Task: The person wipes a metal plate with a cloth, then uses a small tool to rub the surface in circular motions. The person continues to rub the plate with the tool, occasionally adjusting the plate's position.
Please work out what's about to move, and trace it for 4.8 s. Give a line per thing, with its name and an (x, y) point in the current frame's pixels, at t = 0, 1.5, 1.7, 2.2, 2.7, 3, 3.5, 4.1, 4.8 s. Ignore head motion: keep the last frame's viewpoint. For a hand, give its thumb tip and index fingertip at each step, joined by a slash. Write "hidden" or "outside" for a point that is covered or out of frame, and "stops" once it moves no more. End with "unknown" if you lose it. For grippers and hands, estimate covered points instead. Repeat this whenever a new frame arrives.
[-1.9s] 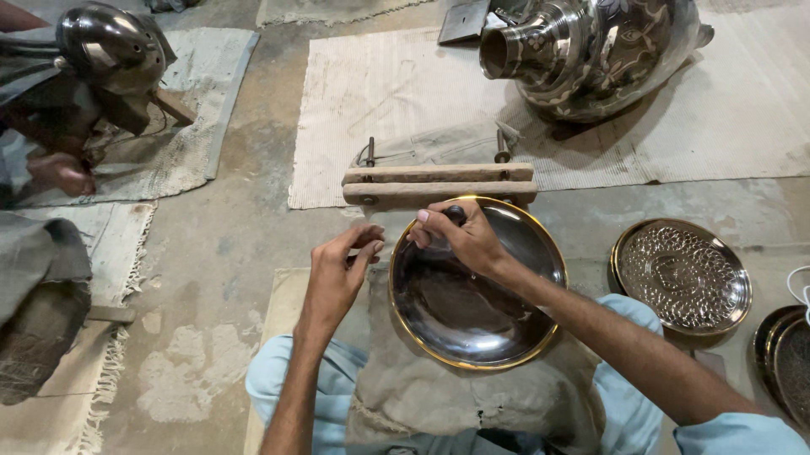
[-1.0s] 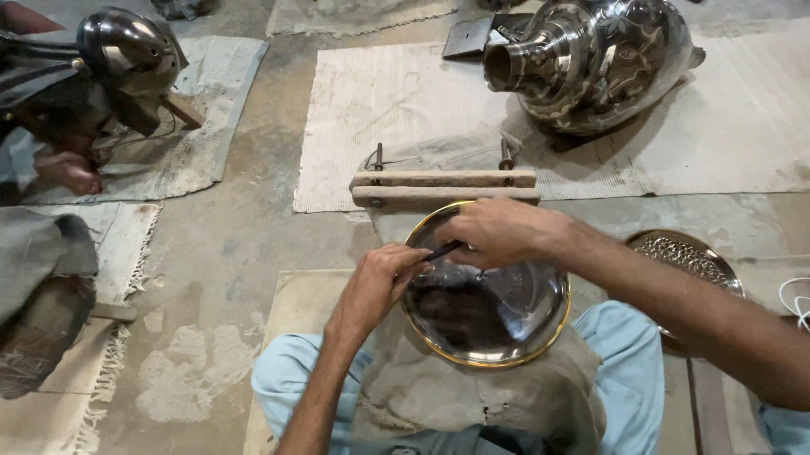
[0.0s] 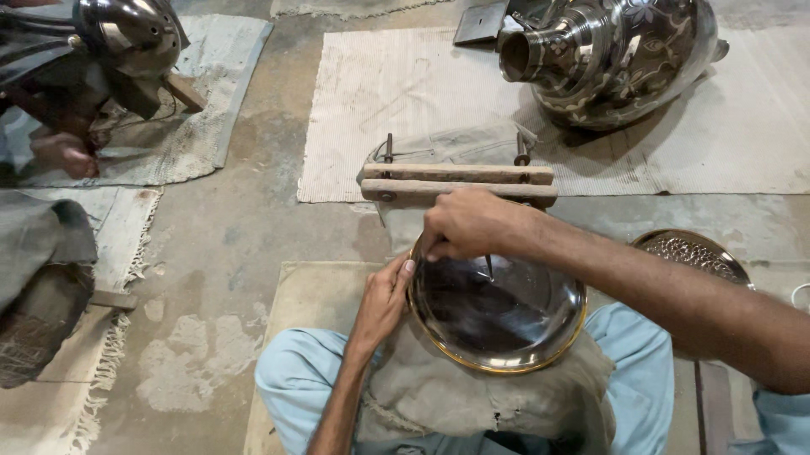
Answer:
metal divider compass tool: (485, 258) (498, 254) (499, 252) (499, 264) (503, 263) (498, 263) (497, 269) (505, 264) (508, 262)
left hand: (409, 261)/(415, 249) (420, 240)/(422, 240) (419, 256)/(416, 262) (419, 240)/(416, 247) (414, 275)/(406, 289) (420, 244)/(418, 250) (417, 254)/(410, 261) (420, 297)/(408, 314) (430, 320)/(415, 341)
right hand: (436, 259)/(429, 255) (473, 225)/(444, 230) (473, 223)/(449, 224) (471, 231)/(444, 228) (483, 229)/(470, 216) (470, 229)/(466, 226) (471, 235)/(461, 227) (491, 228)/(484, 220) (504, 224)/(502, 215)

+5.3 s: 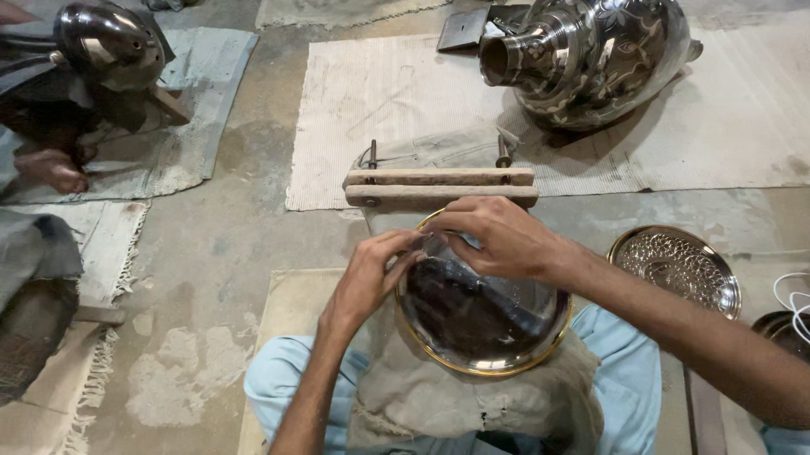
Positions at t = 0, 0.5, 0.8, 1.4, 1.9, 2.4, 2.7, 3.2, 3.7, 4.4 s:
metal divider compass tool: (449, 238) (450, 235) (461, 231) (460, 228) (458, 228) (458, 229) (458, 229) (457, 229) (460, 228) (472, 245)
left hand: (421, 254)/(422, 230) (419, 254)/(423, 239) (411, 255)/(414, 239) (421, 254)/(419, 245) (418, 254)/(414, 248) (419, 255)/(414, 247) (418, 255)/(414, 247) (418, 257)/(415, 248) (409, 250)/(409, 234) (425, 271)/(426, 254)
right hand: (450, 240)/(427, 229) (450, 227)/(429, 226) (448, 224)/(445, 247) (439, 209)/(433, 245) (437, 210)/(426, 245) (437, 209)/(430, 246) (435, 210)/(431, 246) (435, 210)/(426, 246) (437, 211)/(431, 245) (457, 243)/(446, 241)

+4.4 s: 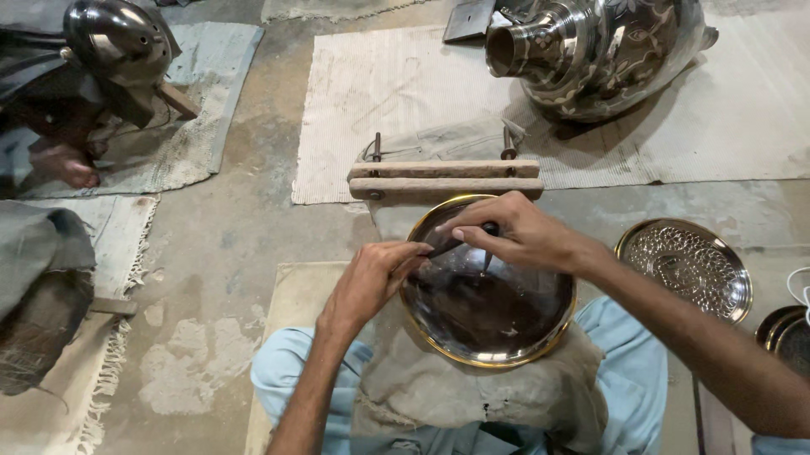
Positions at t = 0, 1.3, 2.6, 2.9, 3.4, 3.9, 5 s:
metal divider compass tool: (473, 238) (482, 247) (482, 255) (478, 257) (485, 260) (489, 257) (491, 256)
left hand: (426, 264)/(428, 247) (399, 264)/(407, 257) (396, 276)/(396, 280) (402, 254)/(399, 253) (402, 263)/(400, 265) (411, 301)/(403, 313) (409, 294)/(399, 310)
right hand: (457, 235)/(447, 233) (440, 227)/(437, 220) (464, 220)/(442, 219) (450, 233)/(426, 236) (460, 232)/(436, 229) (478, 218)/(462, 213) (479, 217)/(470, 213)

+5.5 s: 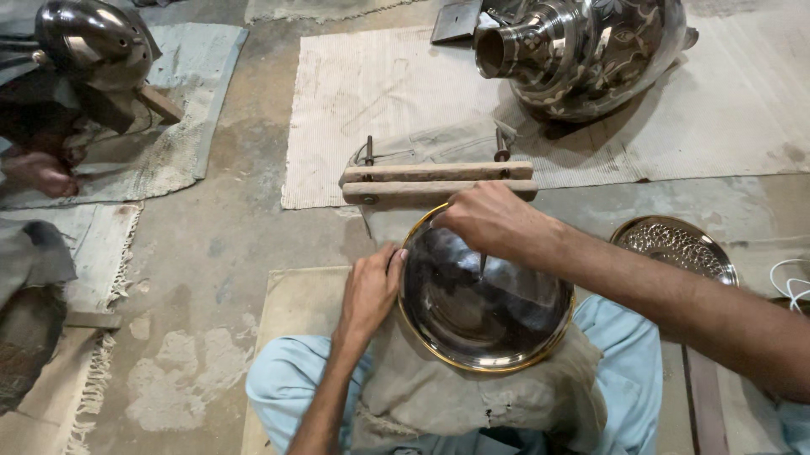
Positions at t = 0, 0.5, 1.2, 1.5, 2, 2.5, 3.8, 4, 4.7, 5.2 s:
metal divider compass tool: (482, 259) (479, 257) (482, 226) (475, 214) (464, 216) stops
left hand: (403, 251)/(399, 254) (389, 263)/(384, 263) (425, 249)/(429, 230) (423, 248)/(425, 229) (422, 251)/(424, 236) (423, 251)/(425, 238) (425, 257)/(428, 241) stops
right hand: (463, 217)/(446, 218) (455, 230)/(443, 219) (465, 206)/(450, 218) (453, 194)/(466, 232) (439, 202)/(457, 237) (436, 204)/(458, 237) (434, 208)/(459, 238) stops

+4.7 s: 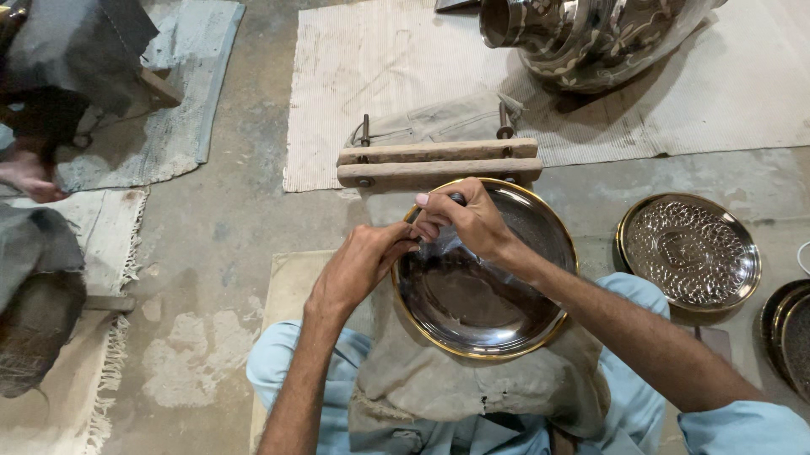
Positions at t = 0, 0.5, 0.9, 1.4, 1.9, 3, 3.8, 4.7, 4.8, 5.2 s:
metal divider compass tool: (452, 205) (451, 205) (451, 204) (450, 204) (457, 200) (440, 252) (480, 235) (485, 240) stops
left hand: (415, 247)/(417, 233) (416, 248)/(417, 234) (416, 246)/(416, 233) (414, 246)/(415, 234) (373, 232)/(372, 215) (404, 269)/(404, 255) (399, 291)/(395, 298) (412, 303)/(402, 312) (412, 308)/(404, 324) (395, 237)/(393, 240)
right hand: (422, 195)/(448, 228) (422, 196)/(448, 229) (421, 195)/(448, 228) (420, 195)/(443, 229) (426, 185)/(450, 219) (441, 273)/(432, 267) (437, 212)/(431, 206) (463, 197)/(456, 199) (470, 199)/(465, 200) (437, 219)/(430, 217)

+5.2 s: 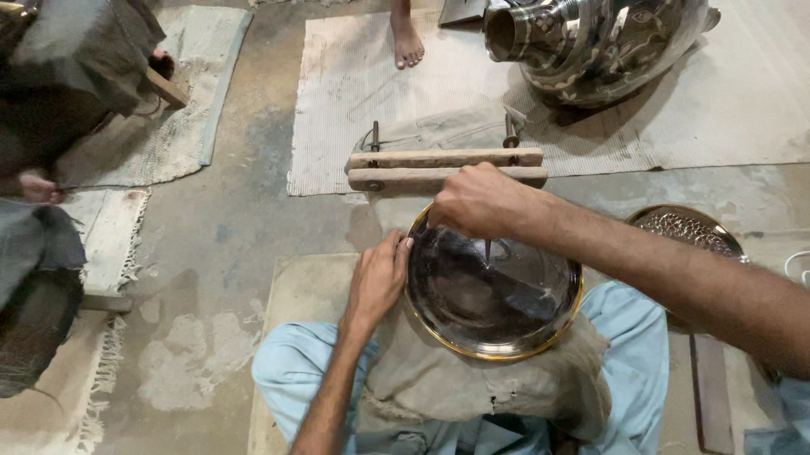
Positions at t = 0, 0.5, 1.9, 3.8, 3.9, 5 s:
dark metal plate with gold rim: (494, 276) (491, 272) (490, 276) (409, 283) (409, 283) (494, 281)
metal divider compass tool: (487, 246) (495, 245) (500, 250) outside outside (693, 439)
left hand: (407, 239)/(404, 243) (404, 249)/(401, 256) (416, 292)/(403, 308) (330, 290)/(319, 294) (331, 287)/(320, 292) (417, 276)/(428, 264)
right hand: (449, 223)/(441, 222) (475, 207)/(465, 207) (494, 213)/(496, 210) (688, 443)/(696, 429) (685, 434)/(693, 420) (689, 410)/(703, 407)

